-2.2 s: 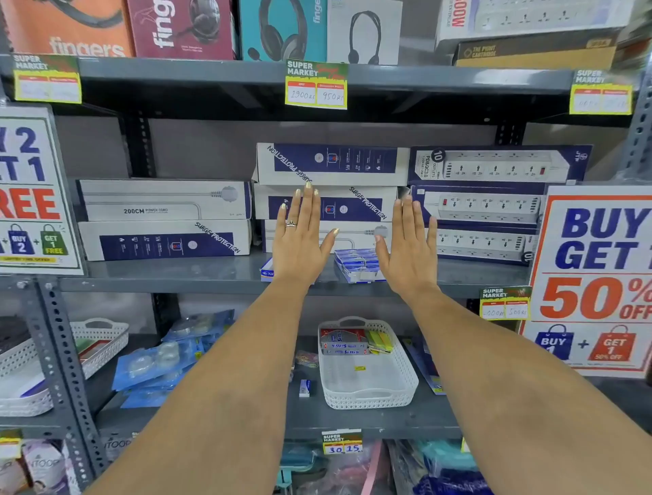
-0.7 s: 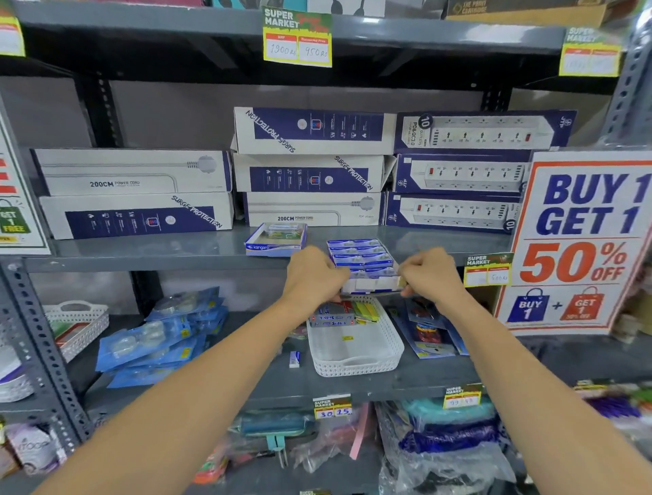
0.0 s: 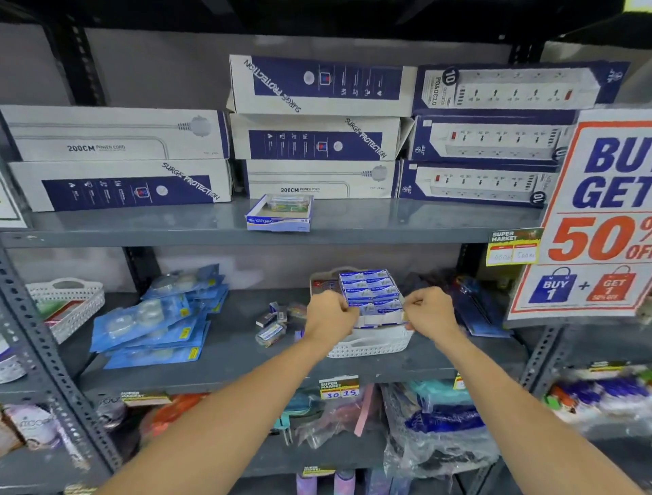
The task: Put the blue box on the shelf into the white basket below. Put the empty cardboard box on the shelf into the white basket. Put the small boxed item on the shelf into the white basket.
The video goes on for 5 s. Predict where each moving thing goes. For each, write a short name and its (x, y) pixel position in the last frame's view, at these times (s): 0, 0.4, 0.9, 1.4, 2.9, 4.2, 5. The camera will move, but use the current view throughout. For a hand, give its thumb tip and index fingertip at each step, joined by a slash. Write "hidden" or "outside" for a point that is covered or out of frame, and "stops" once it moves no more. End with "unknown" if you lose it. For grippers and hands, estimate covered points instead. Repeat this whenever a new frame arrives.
blue box of staple packs: (371, 297) (381, 305) (380, 318) stops
nearly empty open cardboard box: (280, 212) (280, 212) (280, 212) (280, 212) (339, 296) (340, 325) (337, 320)
left hand: (350, 312)/(346, 327) (368, 317)/(366, 325) (369, 331)/(368, 334) (357, 282)/(354, 287) (312, 307)/(309, 310) (317, 325)/(320, 327) (253, 320)/(253, 326)
right hand: (415, 310)/(406, 317) (409, 316)/(407, 322) (403, 323)/(405, 323) (378, 287)/(375, 284) (368, 309)/(365, 299) (357, 340)/(360, 333) (302, 335)/(300, 329)

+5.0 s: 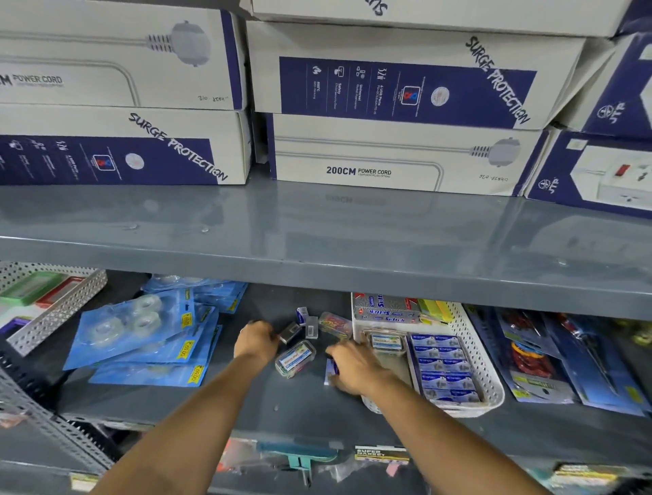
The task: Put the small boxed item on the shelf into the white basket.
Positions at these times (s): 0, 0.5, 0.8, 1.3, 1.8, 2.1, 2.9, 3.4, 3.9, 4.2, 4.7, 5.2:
small blue and white staple pack: (330, 371) (324, 373) (386, 330) (467, 371) hidden hidden hidden hidden hidden hidden hidden hidden
small blue and white staple pack: (289, 333) (293, 330) (297, 319) hidden hidden hidden hidden hidden hidden hidden hidden hidden
small blue and white staple pack: (302, 315) (302, 315) (302, 315) (302, 315) (302, 315) (302, 315) (302, 315) (302, 311) (290, 324) (335, 312) (431, 385) hidden
small blue and white staple pack: (312, 327) (312, 327) (312, 327) (312, 327) (312, 327) (312, 327) (312, 327) (313, 326) (341, 322) (361, 318) hidden hidden
left hand: (272, 339)/(272, 345) (285, 339)/(285, 342) (302, 324)/(303, 321) (422, 385)/(426, 377) (424, 379)/(425, 375) (424, 380)/(426, 377) (271, 322)/(279, 318) (284, 319)/(309, 305) (281, 325)/(285, 316) (329, 319)/(334, 311) (430, 391)/(435, 384) (429, 384)/(433, 384)
right hand: (335, 373)/(333, 361) (325, 376)/(322, 372) (372, 333)/(376, 328) (452, 384)/(463, 379) (474, 373)/(466, 375) (475, 377)/(467, 378) (342, 335)/(330, 329) (328, 338)/(318, 328) (324, 351)/(329, 333) (363, 331)/(358, 326) (491, 390)/(467, 391) (483, 391)/(471, 393)

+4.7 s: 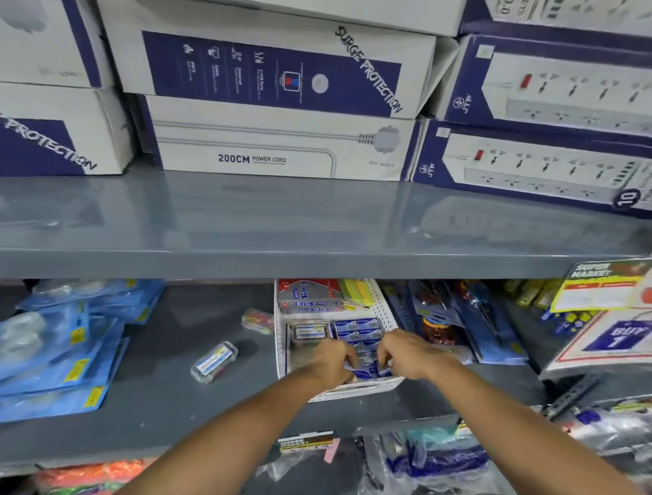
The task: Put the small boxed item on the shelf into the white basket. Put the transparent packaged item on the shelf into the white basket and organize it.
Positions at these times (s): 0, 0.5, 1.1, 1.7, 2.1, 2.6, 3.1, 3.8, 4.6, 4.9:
clear plastic case with blue label: (214, 361) (214, 361) (214, 361) (214, 361) (215, 360) (193, 367) (274, 338) (315, 345) stops
clear plastic case of colourful clips: (258, 320) (258, 320) (258, 320) (258, 320) (250, 319) (244, 334) (353, 295) (376, 331) (324, 361) (312, 365)
left hand: (349, 372)/(354, 365) (349, 366)/(354, 365) (349, 369)/(353, 368) (277, 348)/(285, 345) (217, 383)/(221, 355) (189, 385)/(187, 369) (283, 352)/(282, 333) (311, 362)/(308, 339) (275, 330)/(279, 316) (276, 329)/(279, 316)
right hand: (401, 362)/(382, 367) (396, 364)/(386, 368) (393, 370)/(383, 373) (368, 336)/(364, 342) (260, 328)/(252, 310) (250, 345)/(246, 317) (343, 302)/(342, 296) (369, 345)/(388, 320) (326, 373)/(321, 358) (316, 378)/(313, 360)

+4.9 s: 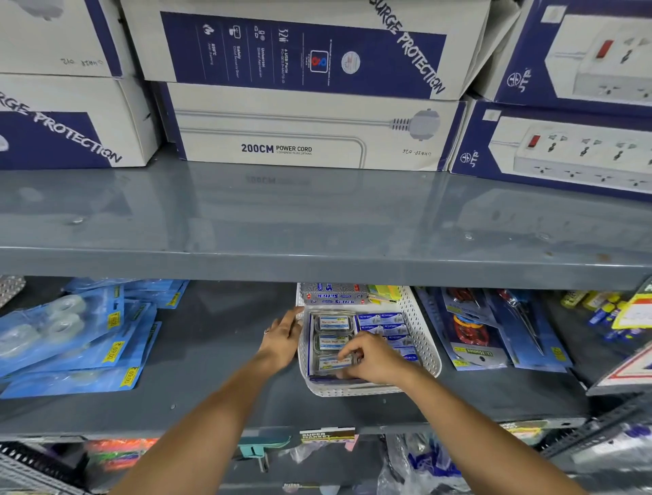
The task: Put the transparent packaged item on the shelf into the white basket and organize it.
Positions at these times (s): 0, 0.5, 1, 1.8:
blue box of staple packs: (388, 340) (388, 340) (384, 343) (382, 327)
nearly empty open cardboard box: (332, 347) (332, 347) (336, 347) (335, 332)
left hand: (299, 321)/(302, 308) (300, 321)/(303, 307) (339, 367)/(340, 337) (323, 349)/(342, 332)
right hand: (338, 374)/(336, 356) (343, 368)/(338, 363) (379, 371)/(376, 337) (397, 349)/(371, 331)

